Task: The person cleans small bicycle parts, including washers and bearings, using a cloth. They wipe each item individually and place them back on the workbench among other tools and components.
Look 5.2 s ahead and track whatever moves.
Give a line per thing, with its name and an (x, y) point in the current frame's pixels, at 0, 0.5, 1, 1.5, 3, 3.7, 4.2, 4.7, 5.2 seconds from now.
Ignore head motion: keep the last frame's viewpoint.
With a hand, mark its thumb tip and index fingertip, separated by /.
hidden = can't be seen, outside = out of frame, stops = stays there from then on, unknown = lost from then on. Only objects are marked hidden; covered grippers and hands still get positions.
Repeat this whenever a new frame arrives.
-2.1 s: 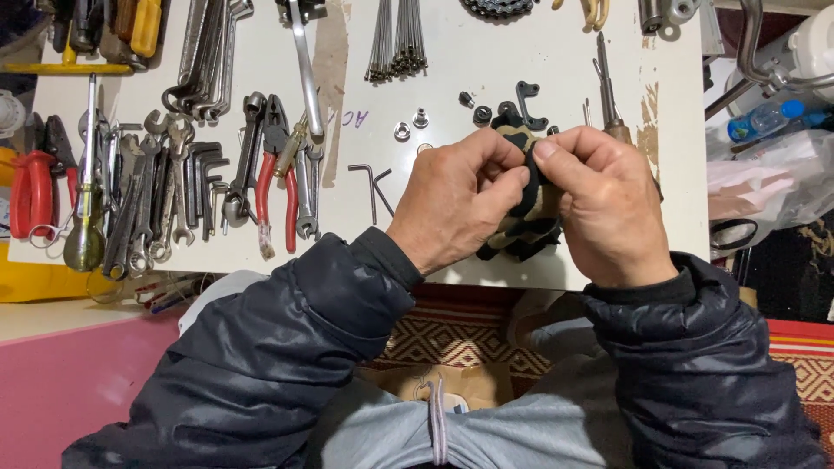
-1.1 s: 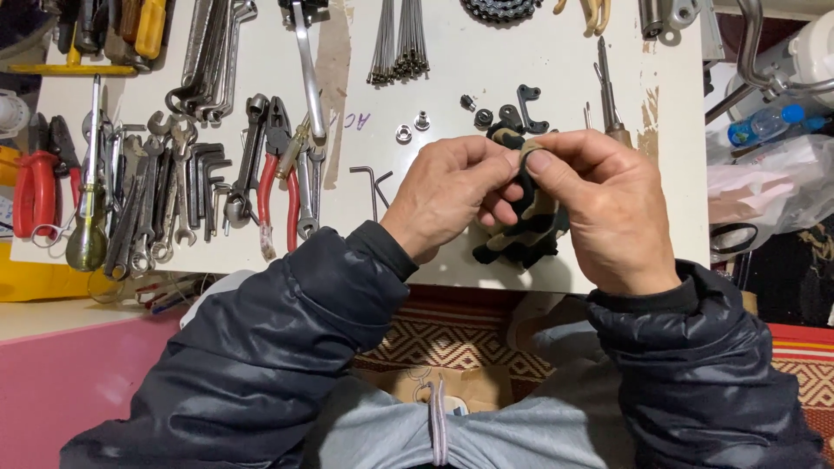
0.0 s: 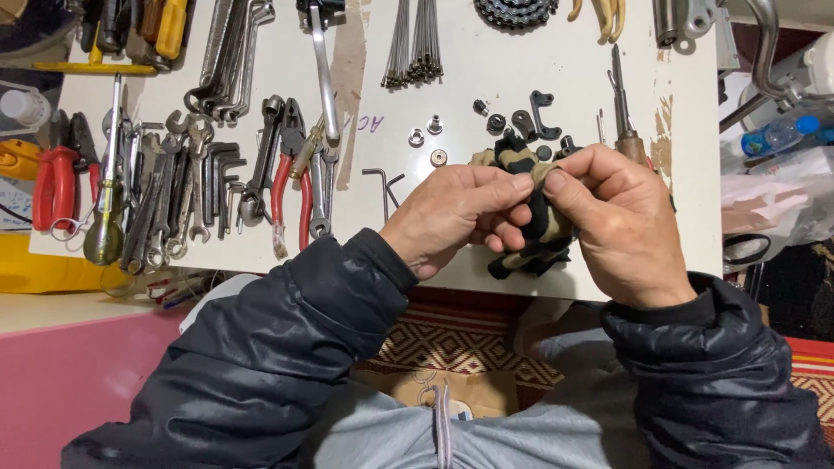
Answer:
black and tan striped cloth: (537, 219) (549, 207) (626, 180) (663, 183) (712, 167) (752, 183) (748, 174) (742, 181) (723, 183)
left hand: (520, 183)/(522, 210) (447, 159)/(445, 170) (426, 171)/(418, 177) (423, 164)/(410, 172) (472, 158)/(468, 156) (487, 114)/(487, 113) (482, 102)/(473, 105) (501, 152)/(493, 151) (485, 183)/(483, 186)
right hand: (553, 180)/(550, 188) (613, 153)/(600, 146) (768, 107)/(749, 106) (809, 115)/(778, 106) outside outside outside outside outside

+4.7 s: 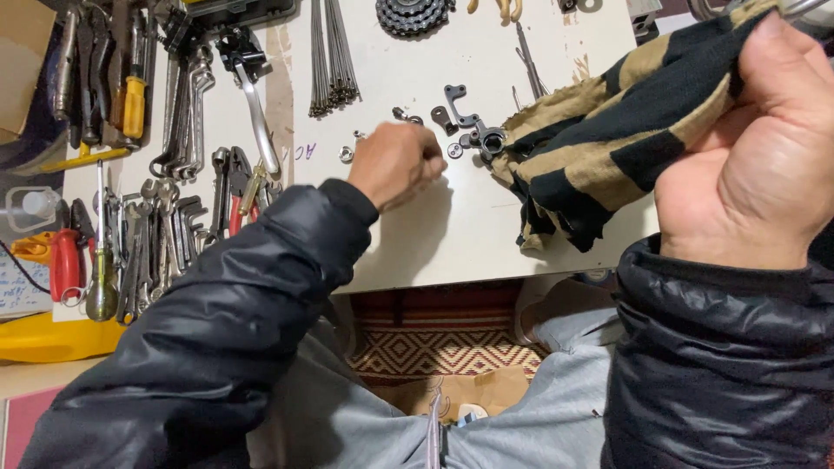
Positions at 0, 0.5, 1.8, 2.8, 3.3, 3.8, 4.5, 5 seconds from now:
black and tan striped cloth: (619, 137) (609, 143) (486, 220) (479, 222) (491, 217) (490, 209) (482, 223) (482, 226)
left hand: (440, 159)/(435, 160) (436, 190)/(437, 193) (452, 171)/(463, 172) (463, 185)/(474, 172) (450, 174)/(464, 157) (451, 174)/(471, 152) (455, 173)/(469, 177) (457, 173)/(472, 180)
right hand: (773, 35)/(755, 27) (748, 36)/(738, 27) (478, 182)/(470, 166) (494, 187)/(488, 170) (516, 169)/(508, 146) (515, 155)/(515, 129) (480, 175)/(472, 160) (479, 178)/(468, 161)

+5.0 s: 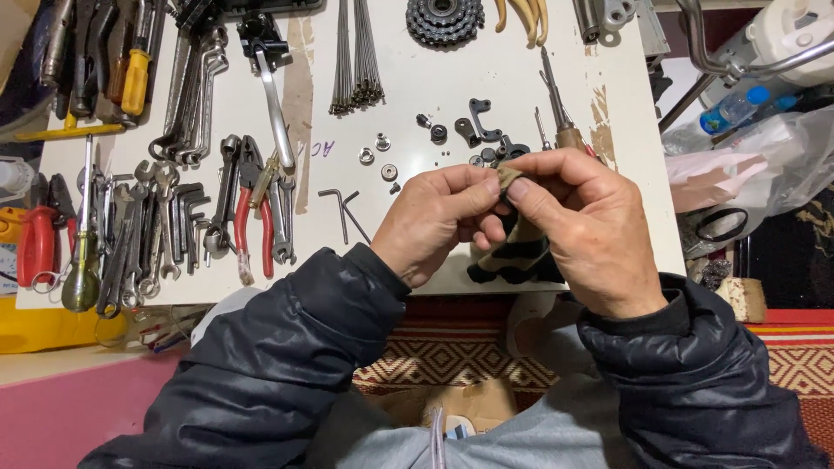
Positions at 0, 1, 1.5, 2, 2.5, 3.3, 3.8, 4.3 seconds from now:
left hand: (492, 184)/(503, 192) (497, 189)/(509, 196) (499, 195)/(508, 200) (496, 190)/(504, 180) (493, 191)/(499, 174) (491, 189)/(500, 178) stops
right hand: (519, 191)/(508, 174) (549, 169)/(544, 160) (527, 186)/(518, 185) (528, 180)/(523, 163) (527, 169)/(523, 158) (534, 175)/(531, 157) (515, 182)/(516, 169) (521, 179)/(520, 165)

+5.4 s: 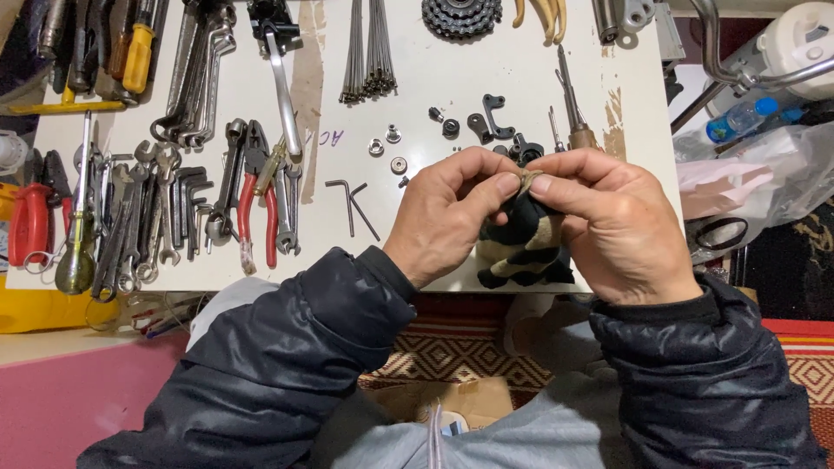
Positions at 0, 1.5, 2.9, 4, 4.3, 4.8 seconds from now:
black and tan striped cloth: (524, 232) (523, 234) (520, 235) (518, 234) (517, 233) (559, 200)
left hand: (508, 186)/(518, 182) (504, 184)/(507, 196) (506, 193)/(501, 211) (490, 182)/(496, 207) (488, 188)/(489, 211) (435, 186)/(435, 185)
right hand: (546, 188)/(536, 169) (541, 185)/(532, 173) (537, 192)/(529, 177) (529, 193)/(521, 179) (531, 194)/(523, 181) (632, 139)/(627, 123)

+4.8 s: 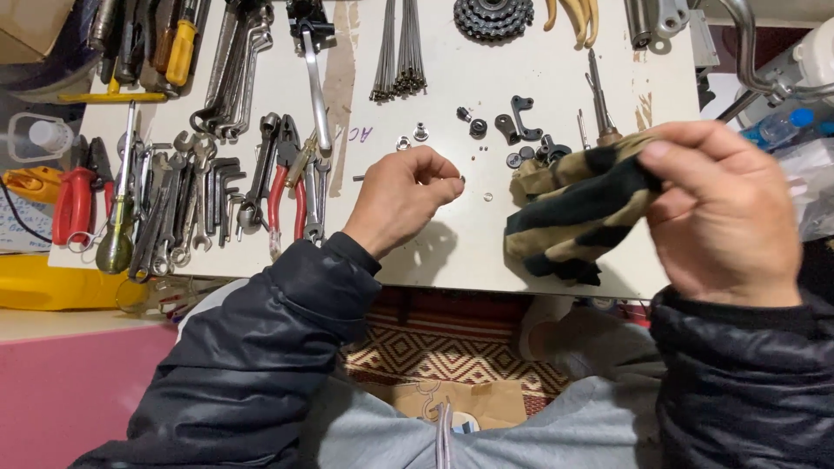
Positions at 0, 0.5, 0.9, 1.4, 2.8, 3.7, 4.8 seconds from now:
black and tan striped cloth: (580, 208) (621, 195) (626, 198) (626, 198) (629, 200) stops
left hand: (454, 189)/(454, 188) (461, 198)/(461, 197) (467, 190)/(459, 194) (482, 196)/(474, 196) (458, 131)/(465, 124) (479, 124)/(481, 122) (512, 129)/(498, 129)
right hand: (658, 150)/(654, 134) (738, 132)/(736, 121) (740, 141)/(742, 126) (736, 147)/(737, 129) (738, 150)/(739, 136) stops

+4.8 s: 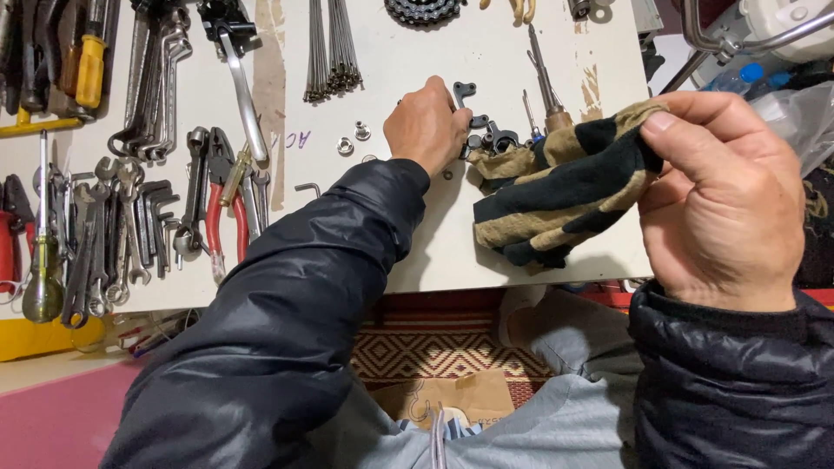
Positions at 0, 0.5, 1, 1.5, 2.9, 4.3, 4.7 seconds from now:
black and tan striped cloth: (567, 186) (563, 183) (509, 218) (503, 220) (505, 223) (498, 217) (495, 229)
black oval metal link plate: hidden (467, 84) (475, 188) (476, 205) (480, 185) (488, 183) hidden
left hand: (457, 112)/(443, 115) (460, 100)/(467, 90) (454, 183)/(491, 163) (454, 208)/(493, 178) (451, 203)/(489, 164) (467, 188)/(492, 184) (469, 191)/(476, 189)
right hand: (665, 123)/(662, 106) (669, 115)/(669, 98) (523, 182)/(521, 161) (523, 160)/(529, 135) (528, 159)/(529, 140) (525, 165)/(527, 145) (507, 177)/(504, 162)

